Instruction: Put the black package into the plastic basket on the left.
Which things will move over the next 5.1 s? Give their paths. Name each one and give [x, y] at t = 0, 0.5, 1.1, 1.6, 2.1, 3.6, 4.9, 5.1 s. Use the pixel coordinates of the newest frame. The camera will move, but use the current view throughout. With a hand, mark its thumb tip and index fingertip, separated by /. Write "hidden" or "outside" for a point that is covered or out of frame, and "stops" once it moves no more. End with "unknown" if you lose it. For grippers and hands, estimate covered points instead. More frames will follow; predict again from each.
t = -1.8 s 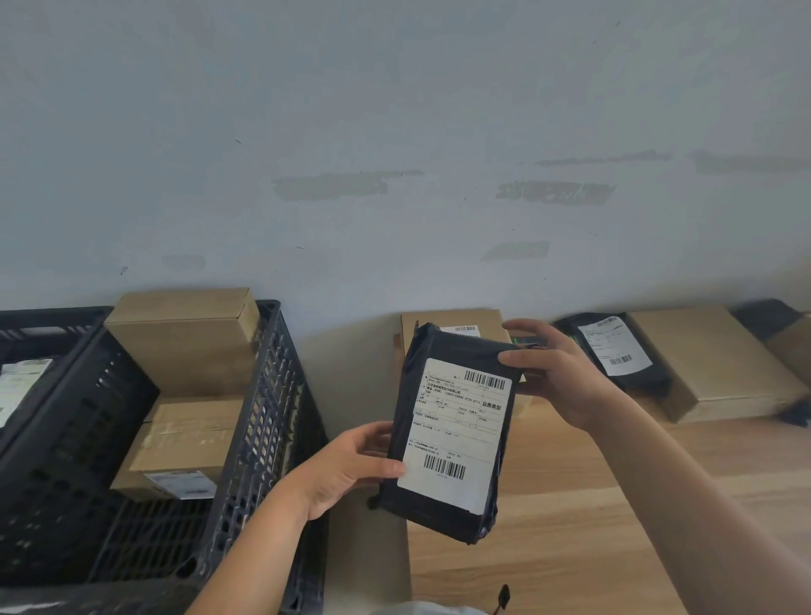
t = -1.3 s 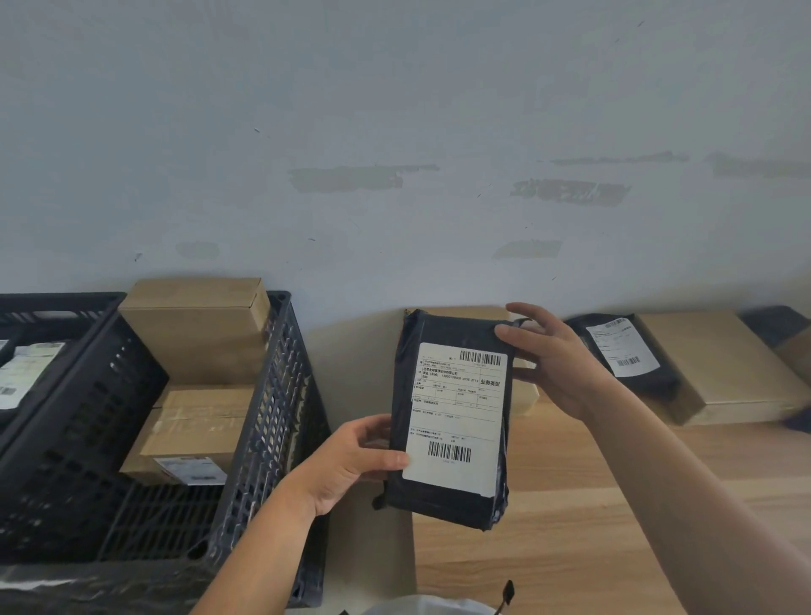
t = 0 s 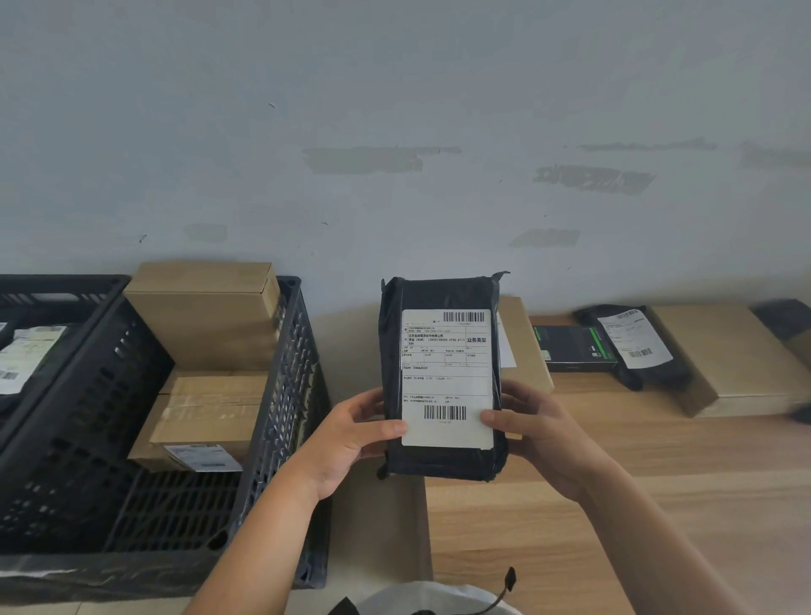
boxy black plastic-wrapped package: [444, 377] [399, 426] [371, 510] outside outside outside outside outside
left hand: [413, 426]/[413, 392] [367, 479]/[369, 442] [352, 610]/[345, 558] outside outside outside outside outside
right hand: [478, 424]/[473, 388] [435, 466]/[426, 432] [432, 539]/[406, 500] outside outside outside outside outside

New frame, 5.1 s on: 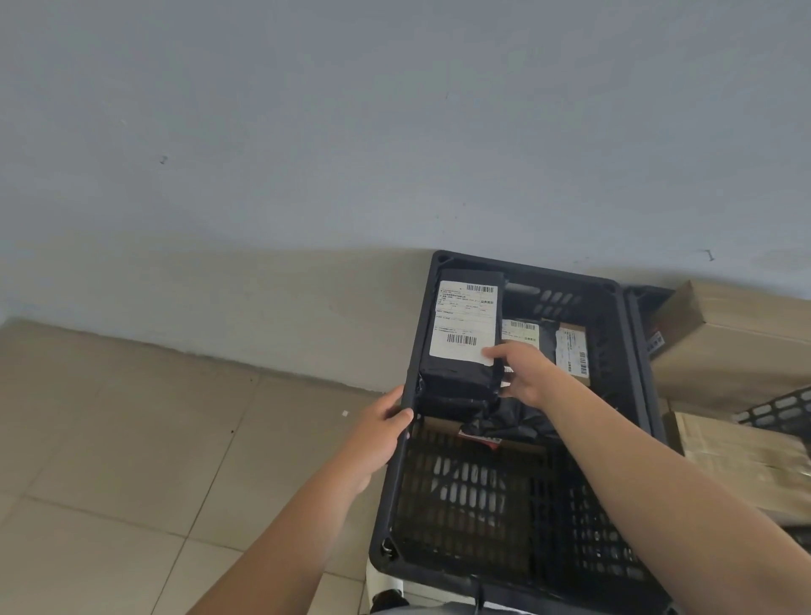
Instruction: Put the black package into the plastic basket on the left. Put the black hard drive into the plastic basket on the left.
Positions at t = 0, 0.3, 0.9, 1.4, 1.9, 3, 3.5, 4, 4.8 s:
left hand: [411, 407]/[410, 379] [409, 408]/[405, 382] [375, 468]/[372, 439] outside outside outside outside outside outside
right hand: [481, 357]/[480, 351] [483, 359]/[481, 352] [552, 466]/[549, 443] outside outside outside outside outside outside

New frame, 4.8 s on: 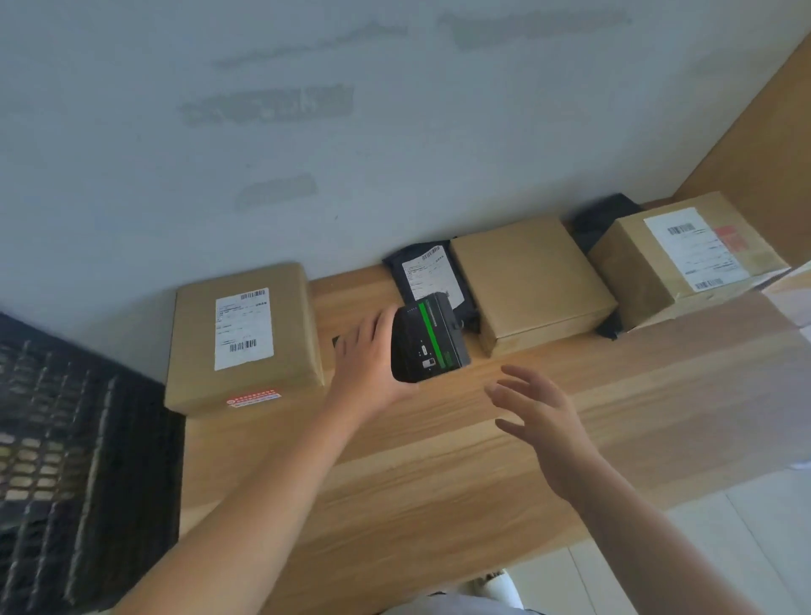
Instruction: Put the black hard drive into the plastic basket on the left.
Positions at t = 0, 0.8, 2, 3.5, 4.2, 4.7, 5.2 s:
black and green hard drive box: [405, 342] [508, 486] [587, 516] outside hidden hidden hidden
left hand: [416, 387]/[395, 309] [515, 563]/[503, 515] outside/[524, 528] outside unknown
right hand: [485, 386]/[497, 369] [564, 464]/[559, 462] [671, 538]/[608, 496] outside unknown

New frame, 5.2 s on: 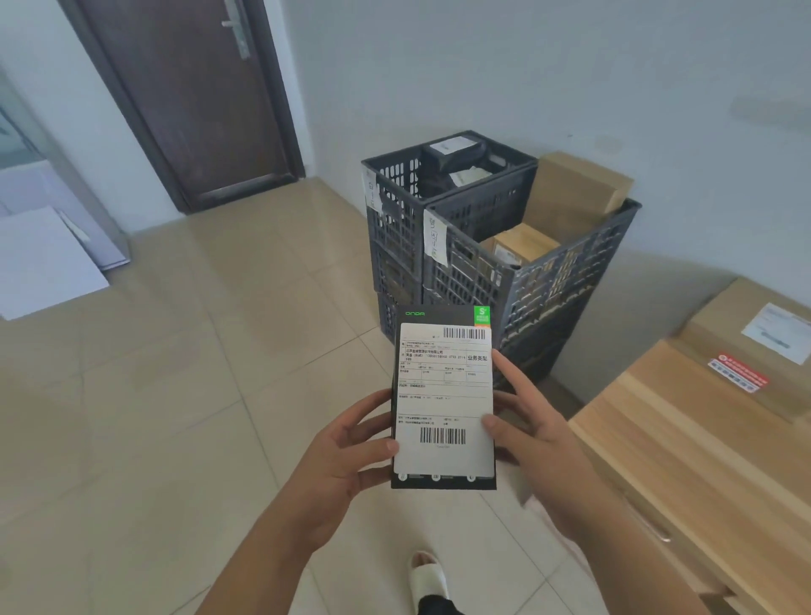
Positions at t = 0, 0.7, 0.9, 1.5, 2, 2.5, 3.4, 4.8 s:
black and green hard drive box: [444, 397] [385, 253] [367, 216] [382, 170] [429, 138] [469, 162] [468, 164] [472, 171]
left hand: [397, 452]/[396, 396] [357, 276]/[358, 259] [337, 237]/[346, 222] [355, 186]/[368, 171] [406, 145]/[416, 135] [443, 134]/[452, 129] [446, 158]/[462, 149] [446, 128]/[457, 125]
right hand: [485, 413]/[489, 355] [411, 269]/[411, 229] [388, 231]/[392, 194] [392, 179]/[403, 152] [432, 155]/[441, 147] [465, 169]/[479, 170] [460, 165]/[482, 155] [465, 134]/[478, 135]

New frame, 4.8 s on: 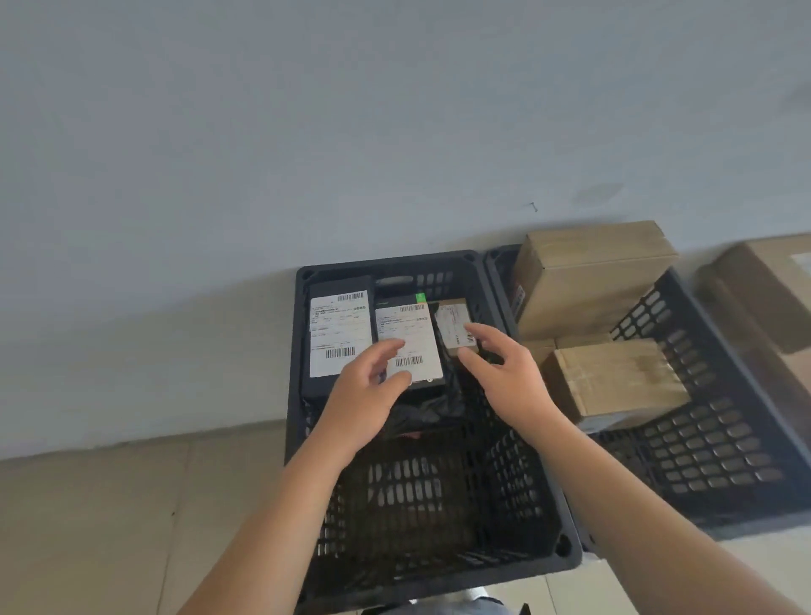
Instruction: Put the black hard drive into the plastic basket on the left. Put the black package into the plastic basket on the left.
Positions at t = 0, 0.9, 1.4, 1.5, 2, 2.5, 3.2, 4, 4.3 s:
left hand: [412, 367]/[409, 337] outside outside outside outside outside outside outside outside
right hand: [460, 347]/[463, 322] outside outside outside outside outside outside outside outside

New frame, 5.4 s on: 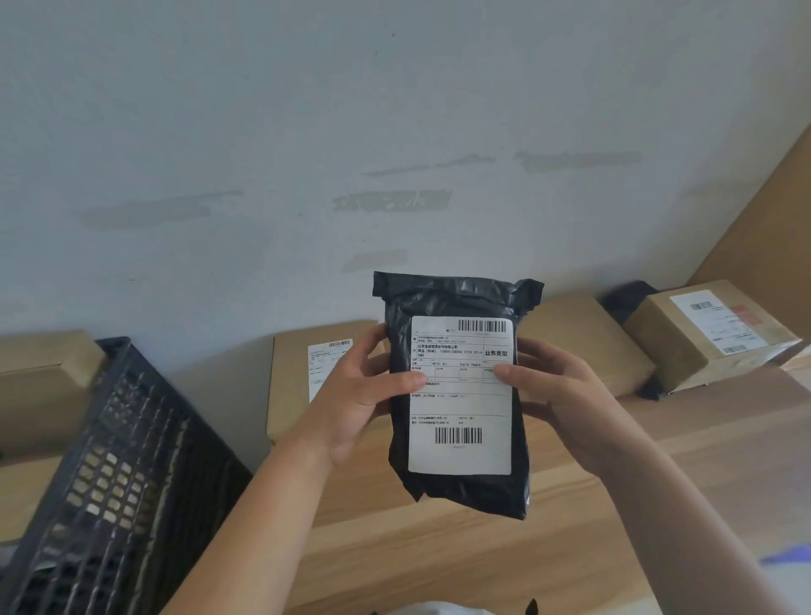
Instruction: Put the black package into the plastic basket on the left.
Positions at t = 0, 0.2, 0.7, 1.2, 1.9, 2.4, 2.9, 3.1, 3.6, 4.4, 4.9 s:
soft black mailer package: [459, 392] [459, 401] [456, 405] [434, 426] [314, 514] outside outside outside outside outside outside
left hand: [422, 382]/[416, 332] [418, 386]/[411, 336] [410, 397]/[404, 343] [383, 430]/[380, 375] [248, 552]/[240, 478] outside outside outside unknown
right hand: [491, 372]/[492, 342] [491, 374]/[480, 351] [489, 381]/[477, 355] [475, 406]/[469, 373] [350, 492]/[348, 447] outside/[265, 594] outside outside outside outside outside

